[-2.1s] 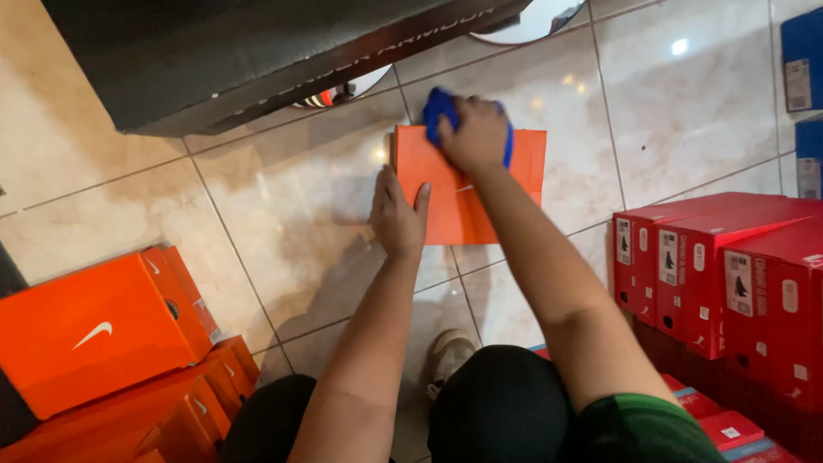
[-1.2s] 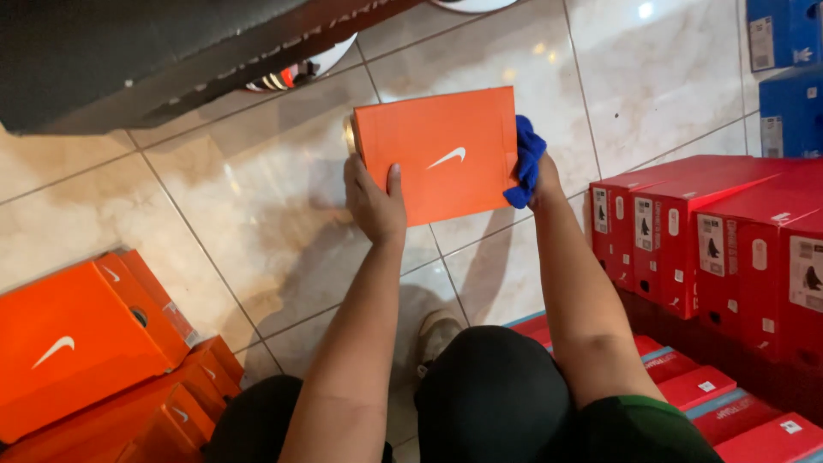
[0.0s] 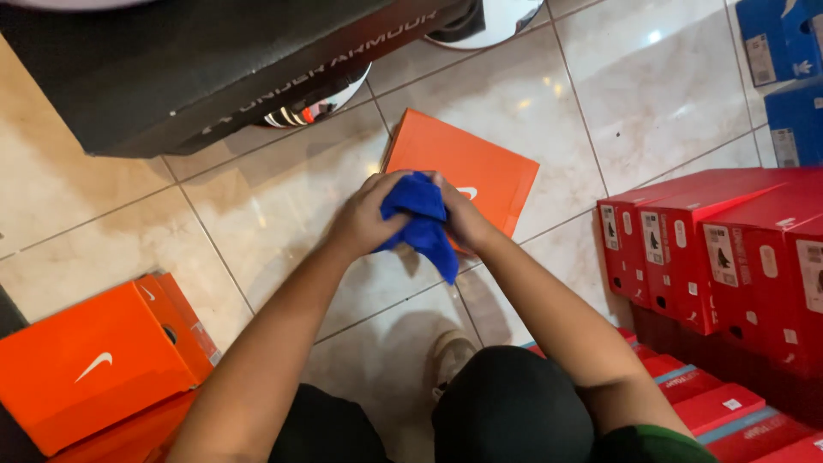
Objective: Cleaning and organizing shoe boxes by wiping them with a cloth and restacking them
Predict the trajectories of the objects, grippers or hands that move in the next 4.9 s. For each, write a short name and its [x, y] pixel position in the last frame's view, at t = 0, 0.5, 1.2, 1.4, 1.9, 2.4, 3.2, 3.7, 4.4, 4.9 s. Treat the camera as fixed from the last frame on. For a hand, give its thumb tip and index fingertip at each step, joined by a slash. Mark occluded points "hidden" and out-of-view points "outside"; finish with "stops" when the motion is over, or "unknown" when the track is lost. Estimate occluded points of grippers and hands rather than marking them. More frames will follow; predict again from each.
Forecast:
blue cloth: [419, 216] [385, 129] [348, 187] [343, 182] [371, 173] [388, 234] [424, 225] [411, 218] [386, 236] [588, 257]
small orange Nike shoe box: [465, 177] [445, 204] [447, 198] [454, 197] [435, 226] [429, 214] [419, 215] [418, 214] [419, 213] [442, 182]
left hand: [404, 221]/[408, 172] [377, 153]/[378, 143] [345, 200]/[343, 192] [327, 195]/[329, 180] [382, 187]/[385, 168] [405, 221]/[413, 222] [345, 214]/[349, 211] [348, 215]/[348, 208] [363, 211]/[357, 206] [348, 179]/[356, 169]
right hand: [430, 171]/[407, 169] [454, 186]/[481, 153] [460, 177]/[488, 158] [488, 188]/[513, 167] [420, 332]/[421, 317] [401, 249]/[405, 191] [426, 275]/[420, 244] [410, 268]/[405, 235] [375, 291]/[372, 266] [548, 236]/[549, 220]

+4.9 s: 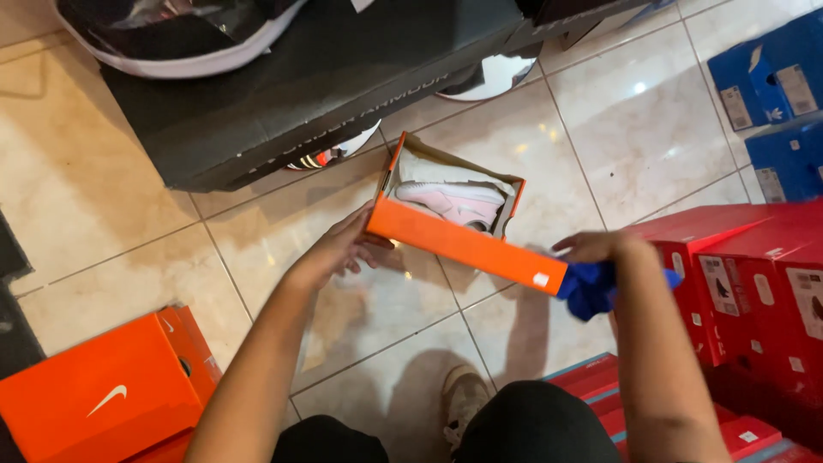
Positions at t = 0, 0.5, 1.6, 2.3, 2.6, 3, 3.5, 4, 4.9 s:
blue cloth: [594, 287] [504, 253] [423, 260] [265, 320] [293, 319] [195, 384] [178, 402] [252, 359] [325, 393]
small orange Nike shoe box: [453, 216] [456, 202] [335, 231] [133, 338] [119, 365] [96, 389] [73, 404] [70, 411] [86, 392]
left hand: [367, 212]/[373, 204] [402, 196]/[384, 189] [258, 253]/[256, 244] [44, 261]/[36, 259] [152, 268]/[133, 272] [164, 300]/[153, 290] [135, 320]/[124, 310] [147, 316]/[107, 311] [332, 386]/[311, 384]
right hand: [555, 266]/[555, 252] [497, 211]/[491, 213] [406, 241]/[400, 250] [202, 325]/[237, 316] [230, 310]/[247, 309] [168, 375]/[199, 352] [161, 388]/[191, 363] [179, 371]/[207, 347] [356, 403]/[359, 393]

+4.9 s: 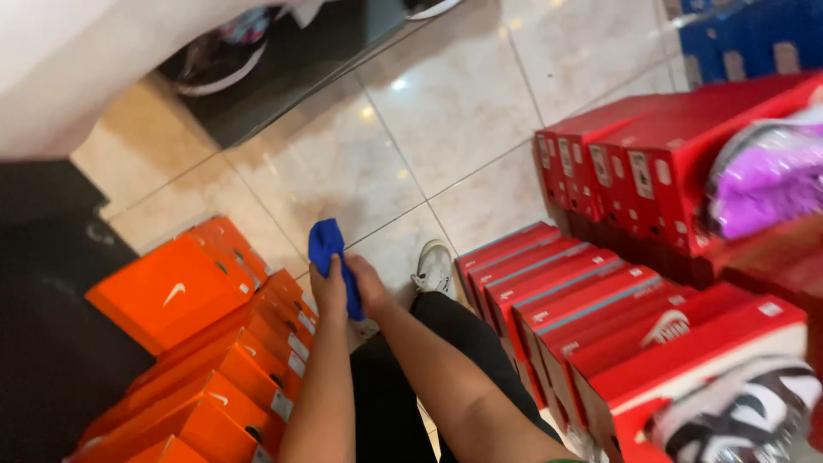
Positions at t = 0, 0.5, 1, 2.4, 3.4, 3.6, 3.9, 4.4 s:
blue cloth: [331, 255] [451, 214] outside outside [360, 318] [318, 290] [279, 261] [283, 250]
larger orange Nike shoe box: hidden outside outside outside [106, 286] [45, 273] [60, 253] [136, 274]
plastic-wrapped pink sneaker: hidden outside outside outside [173, 304] [121, 293] [77, 284] [152, 300]
left hand: [335, 253]/[323, 254] [419, 234]/[417, 220] outside [772, 282]/[659, 116] [7, 375]/[12, 344] [22, 342]/outside [103, 279]/[40, 285] [227, 244]/[197, 240]
right hand: [346, 253]/[350, 251] [486, 249]/[486, 231] outside outside/[776, 278] [318, 283]/[308, 223] [278, 259]/[273, 204] [251, 241]/[245, 201] [231, 241]/[225, 227]

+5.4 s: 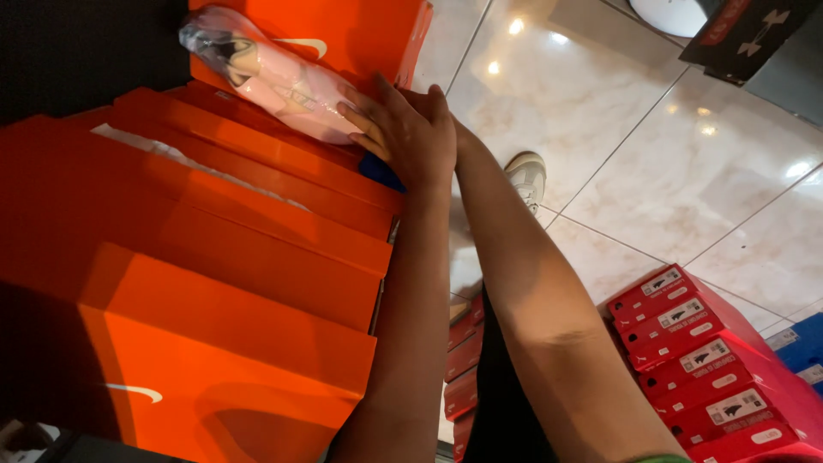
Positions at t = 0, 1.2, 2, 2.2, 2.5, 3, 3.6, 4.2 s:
blue cloth: [378, 168] [446, 173] [575, 277] [642, 396] outside outside outside outside
larger orange Nike shoe box: [309, 54] [335, 50] stops
plastic-wrapped pink sneaker: [273, 77] [277, 52] [316, 57] stops
left hand: [433, 97]/[376, 77] [383, 113]/[329, 73] [558, 315]/[547, 262] [600, 427]/[569, 363] outside/[490, 444] outside outside outside
right hand: [390, 124]/[382, 106] [434, 128]/[440, 107] [564, 262]/[548, 243] [650, 439]/[638, 433] outside outside outside outside

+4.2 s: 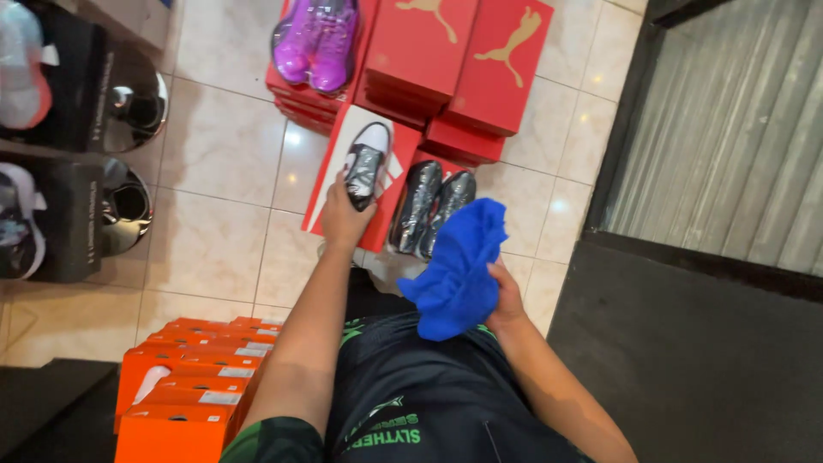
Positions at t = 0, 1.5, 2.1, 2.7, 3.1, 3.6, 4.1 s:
blue cloth: [458, 270] [470, 139] [559, 131] [454, 170] [473, 255] [519, 261] [489, 298]
black and white Nike sneaker: [366, 165] [435, 219] [482, 199] [489, 250] [381, 171] [419, 179] [419, 172]
left hand: [376, 205]/[340, 171] [480, 249]/[421, 212] [479, 232]/[469, 205] [474, 224]/[451, 193] [448, 218]/[435, 182] [395, 208]/[421, 159] [390, 223]/[397, 173]
right hand: [486, 265]/[481, 236] [503, 160]/[513, 115] [516, 182]/[513, 138] [483, 188]/[468, 140] [509, 263]/[493, 243] [522, 268]/[498, 224] [514, 290]/[499, 250]

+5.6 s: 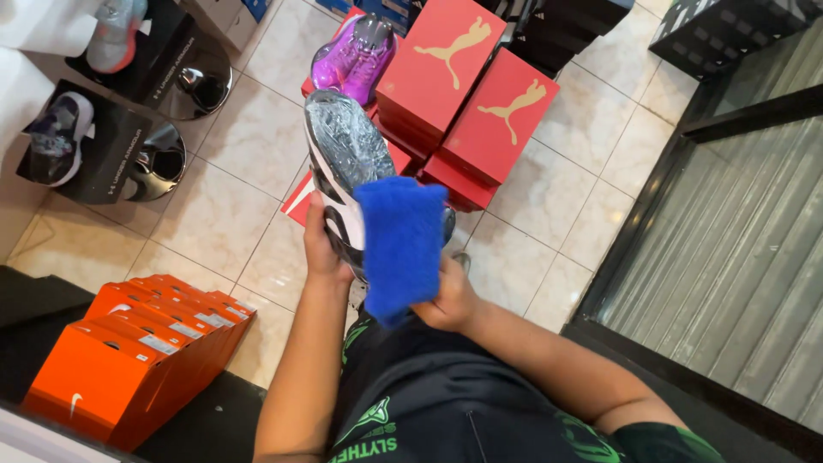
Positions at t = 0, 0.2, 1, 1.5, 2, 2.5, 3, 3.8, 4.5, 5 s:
blue cloth: [401, 247] [452, 196] [476, 213] [535, 177] [508, 192] [521, 199] [420, 158] [370, 139] [350, 127] [384, 154]
black and white Nike sneaker: [347, 177] [376, 190] [434, 104] [514, 81] [462, 79] [457, 35] [449, 53] stops
red Nike shoe box with white logo: [315, 195] [315, 195] [315, 195] [315, 195] [315, 195] [315, 195] [349, 191] [361, 199] [353, 199] [351, 184]
left hand: [312, 185]/[339, 187] [344, 198]/[343, 172] [436, 132]/[431, 94] [516, 113]/[513, 72] [470, 106]/[462, 71] [462, 62]/[459, 26] [321, 208]/[287, 211] [325, 211]/[296, 220] [318, 208]/[292, 217] [318, 204]/[291, 212]
right hand: [405, 300]/[408, 283] [412, 260]/[413, 250] [470, 220]/[467, 211] [546, 172]/[539, 176] [511, 183]/[507, 179] [527, 196]/[523, 193] [429, 186]/[441, 148] [316, 153]/[324, 150] [337, 118]/[338, 102] [379, 149]/[398, 133]

